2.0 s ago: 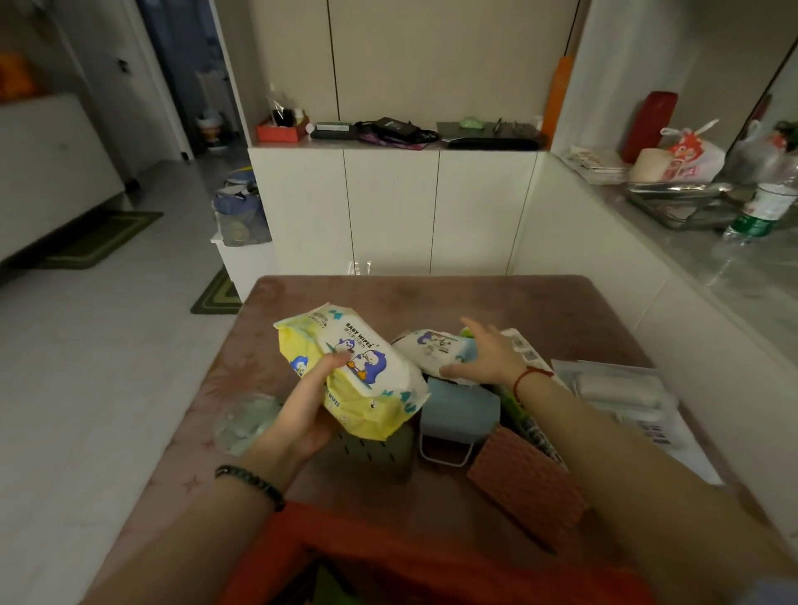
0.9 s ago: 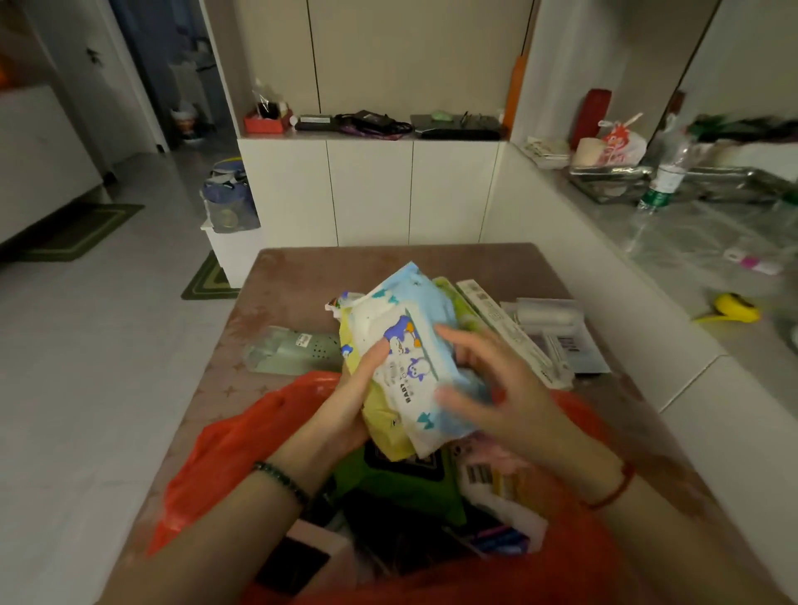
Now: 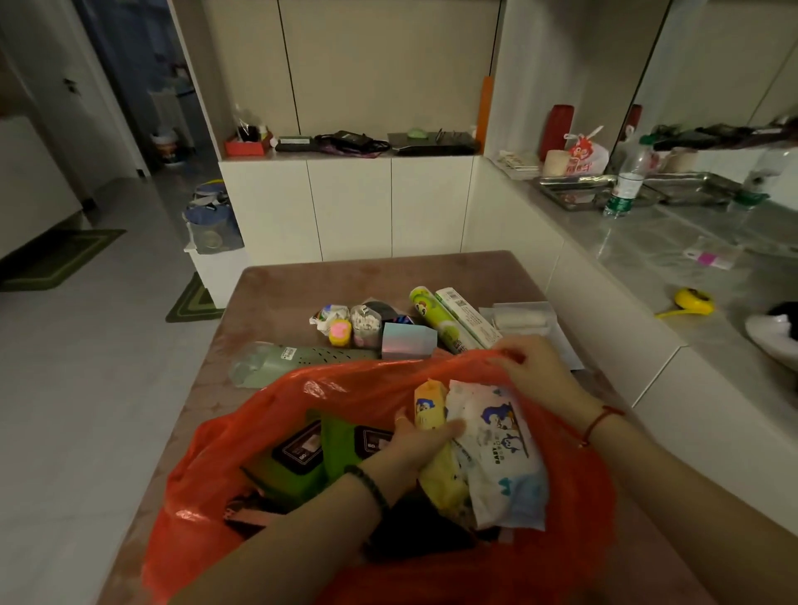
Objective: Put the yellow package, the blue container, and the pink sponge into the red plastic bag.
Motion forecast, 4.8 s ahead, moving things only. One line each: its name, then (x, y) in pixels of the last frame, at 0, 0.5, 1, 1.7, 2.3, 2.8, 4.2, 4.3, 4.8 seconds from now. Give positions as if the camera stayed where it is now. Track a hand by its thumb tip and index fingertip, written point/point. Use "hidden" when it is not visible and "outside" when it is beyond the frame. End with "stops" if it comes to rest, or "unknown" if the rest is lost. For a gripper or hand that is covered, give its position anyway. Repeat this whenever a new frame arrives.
yellow baby wipes pack: (438, 449) (469, 481) stops
white and blue wipes pack: (497, 452) (520, 472) stops
red plastic bag: (380, 486) (399, 503) (404, 495) (396, 459) (405, 505) (398, 519) (388, 432) stops
blue plastic cup: (409, 342) (409, 342) (409, 342) (400, 342) (398, 356) (392, 442) (392, 515) stops
pink bubble-textured sponge: (445, 366) (445, 366) (445, 366) (445, 366) hidden hidden (405, 325) (374, 341) (394, 340)
left hand: (469, 416)/(407, 409) (350, 392)/(342, 385) (342, 381)/(355, 384) (355, 379)/(363, 383) (347, 368)/(350, 386) (357, 356)/(366, 371) (367, 349)/(365, 329) (381, 341)/(381, 322) (392, 359)/(392, 339)
right hand: (484, 354)/(476, 360) (504, 382)/(507, 385) (514, 365)/(517, 368) (405, 366)/(401, 318) (400, 402)/(392, 325) (398, 479)/(379, 397) (411, 310)/(403, 304) (381, 323)/(370, 316) (396, 347)/(395, 316)

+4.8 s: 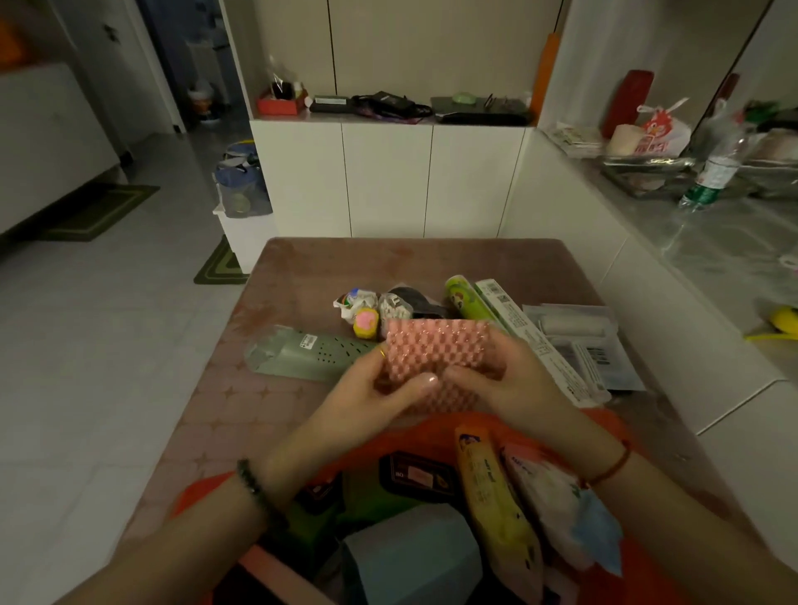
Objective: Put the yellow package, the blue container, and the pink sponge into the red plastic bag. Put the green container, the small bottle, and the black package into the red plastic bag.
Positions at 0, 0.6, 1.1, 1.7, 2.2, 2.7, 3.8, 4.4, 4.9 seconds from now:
red plastic bag: (430, 524) (406, 511) (368, 485) (432, 523) (428, 545) (410, 515) (400, 478) stops
green perforated container: (314, 353) (314, 353) (325, 360) (368, 310) (414, 454) (377, 465) (388, 438) stops
clear cotton swab jar: (395, 307) (395, 307) (395, 307) (395, 307) (395, 307) (395, 307) (395, 307) (396, 317) (406, 326)
left hand: (430, 379)/(433, 355) (364, 392)/(357, 413) (340, 400)/(343, 410) (311, 419)/(304, 428) (291, 385)/(298, 411) (312, 411)/(319, 413) (340, 322)/(331, 309) (371, 338)/(374, 308) (367, 335)/(358, 310)
right hand: (437, 367)/(441, 330) (366, 411)/(360, 418) (373, 395)/(388, 339) (442, 409)/(445, 339) (540, 560)/(509, 443) (461, 419)/(454, 390) (405, 326)/(416, 293) (379, 338)/(397, 309) (394, 345)/(409, 314)

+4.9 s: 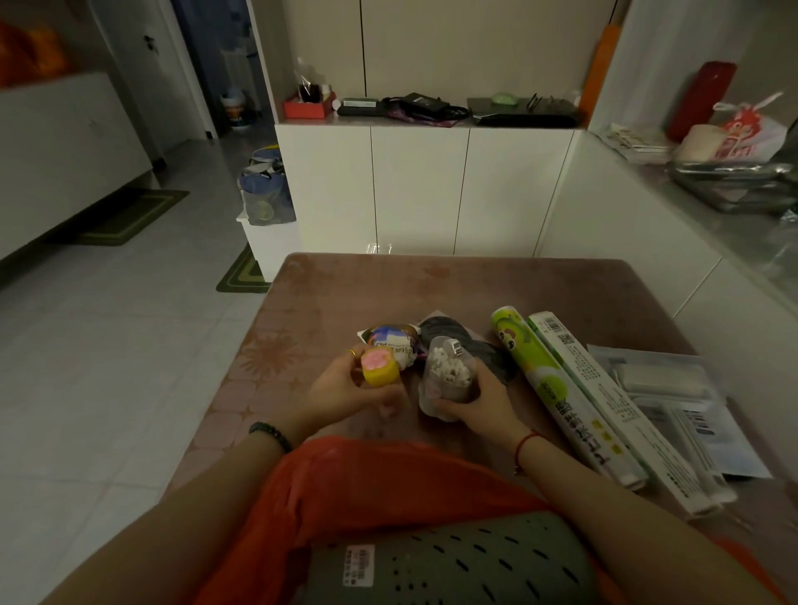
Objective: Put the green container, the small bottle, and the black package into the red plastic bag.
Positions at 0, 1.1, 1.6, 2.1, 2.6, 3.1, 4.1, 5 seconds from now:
red plastic bag: (411, 524) (411, 524) (457, 568) (431, 531) stops
small pink bottle with yellow cap: (382, 374) outside outside stops
white printed salt pouch: (390, 342) (390, 342) (390, 342) (390, 342) (390, 342) (380, 342) (312, 350) outside
black insoles in clear package: (471, 346) (471, 346) (471, 346) (471, 346) (471, 346) (471, 346) (462, 322) outside
left hand: (399, 392)/(389, 360) outside unknown
right hand: (433, 401)/(450, 359) outside outside outside (420, 373)/(432, 335) (385, 339)/(378, 319) (466, 319)/(470, 308) outside

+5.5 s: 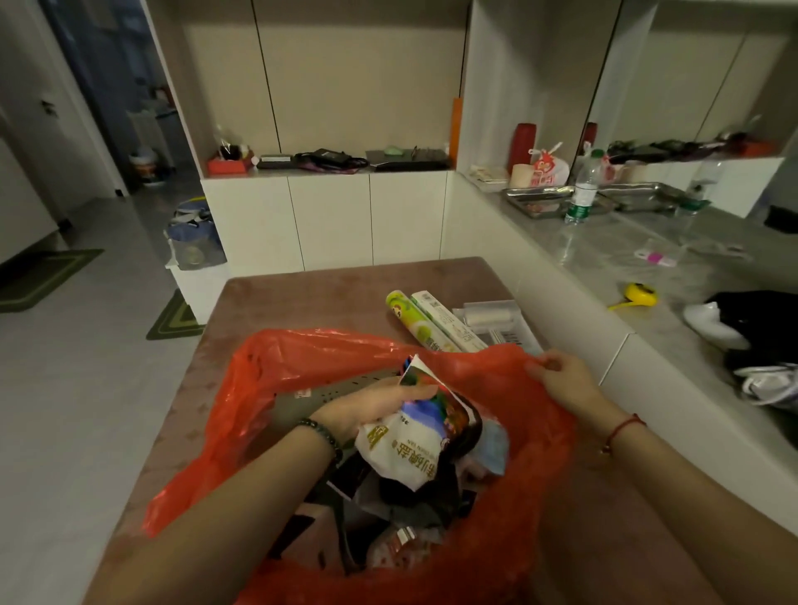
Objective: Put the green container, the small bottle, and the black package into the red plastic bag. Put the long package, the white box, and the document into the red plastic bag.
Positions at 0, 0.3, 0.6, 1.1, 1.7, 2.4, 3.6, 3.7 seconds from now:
black insoles in clear package: (443, 455) (431, 480) (428, 469) (431, 450) stops
green and white cling film roll: (418, 322) (418, 322) (418, 322) (418, 322) (418, 322) (420, 309) (328, 406) (328, 406)
left hand: (441, 390)/(446, 404) (434, 401)/(436, 394) (429, 389)/(421, 361) (399, 381)/(403, 358) (343, 337)/(338, 347) (328, 322)/(311, 341) (288, 376)/(280, 376) (269, 370)/(258, 377)
right hand: (525, 366)/(526, 373) (511, 336)/(513, 349) (500, 348)/(512, 363) (508, 378)/(518, 386) (459, 298)/(461, 306) (438, 335)/(446, 320) (489, 382)/(490, 390) (492, 371)/(485, 380)

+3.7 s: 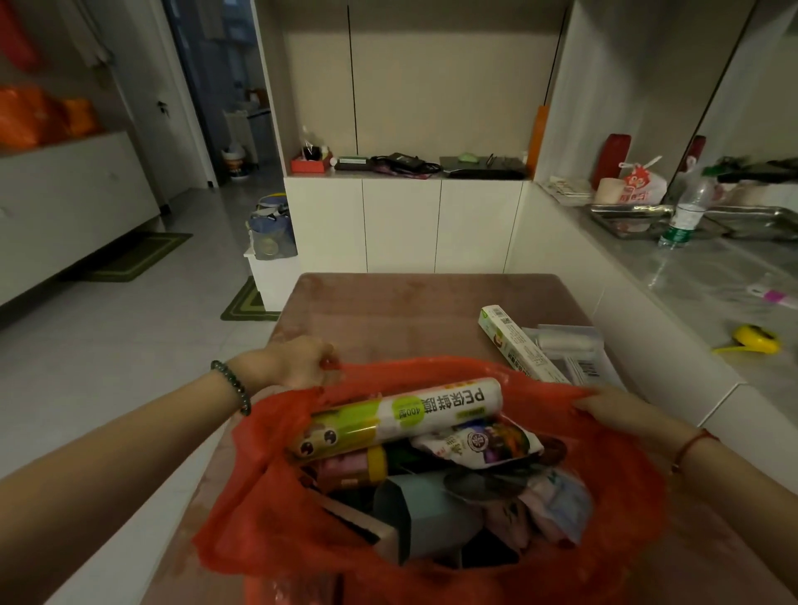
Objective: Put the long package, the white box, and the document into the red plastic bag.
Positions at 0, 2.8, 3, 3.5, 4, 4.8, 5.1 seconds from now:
red plastic bag: (430, 486) (419, 380) (418, 392) (411, 402) (410, 395) (423, 406) (429, 396)
long white foil box: (521, 346) (525, 286) (531, 254) (414, 325) (401, 341) (461, 321) (461, 321)
white lint roller with clear cover: (567, 341) (567, 341) (567, 341) (567, 341) (567, 341) (567, 341) (574, 357)
left hand: (345, 372)/(333, 378) (258, 280)/(270, 282) (260, 269)/(275, 270) (264, 263)/(284, 260) (260, 261)/(282, 256) (300, 267)/(320, 263) (297, 273)/(317, 267)
right hand: (575, 406)/(565, 414) (543, 351)/(549, 350) (559, 299)/(562, 273) (472, 334)/(450, 300) (484, 340)/(457, 322) (595, 376)/(609, 363) (577, 418)/(583, 419)

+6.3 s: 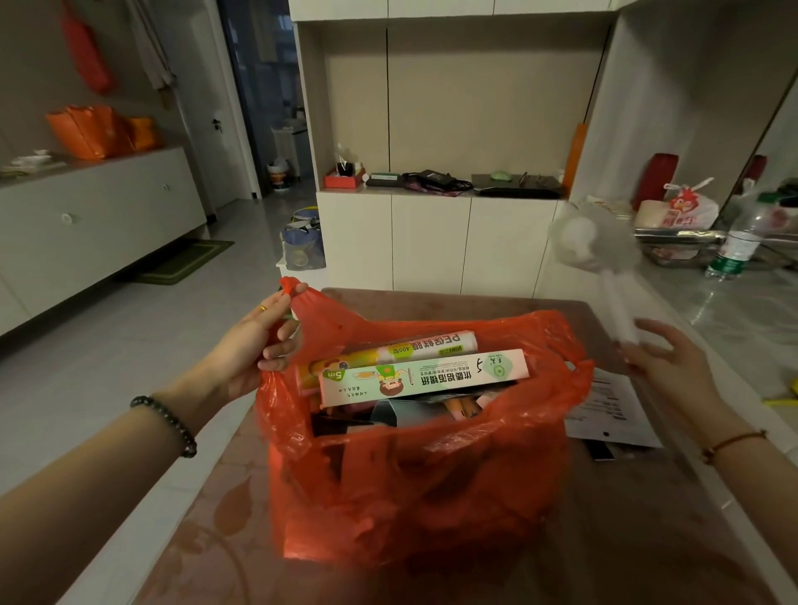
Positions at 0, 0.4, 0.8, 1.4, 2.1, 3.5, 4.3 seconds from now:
red plastic bag: (418, 443) (407, 453) (417, 450) (434, 420) (443, 406) (395, 460) (383, 471)
white lint roller with clear cover: (595, 246) (340, 371) (338, 376) (390, 396) stops
white printed document packet: (608, 409) (608, 409) (608, 409) (603, 399) (626, 373) (412, 405) (474, 385)
left hand: (293, 294)/(313, 288) (293, 291)/(313, 292) (306, 289)/(325, 290) (373, 284)/(389, 280) (393, 284)/(397, 281) (330, 285)/(347, 278) (309, 370)/(320, 324)
right hand: (620, 345)/(631, 318) (448, 390)/(430, 370) (453, 404)/(441, 380) (605, 419)/(618, 418) (649, 397)/(659, 398) (406, 336)/(393, 332) (476, 317)/(488, 345)

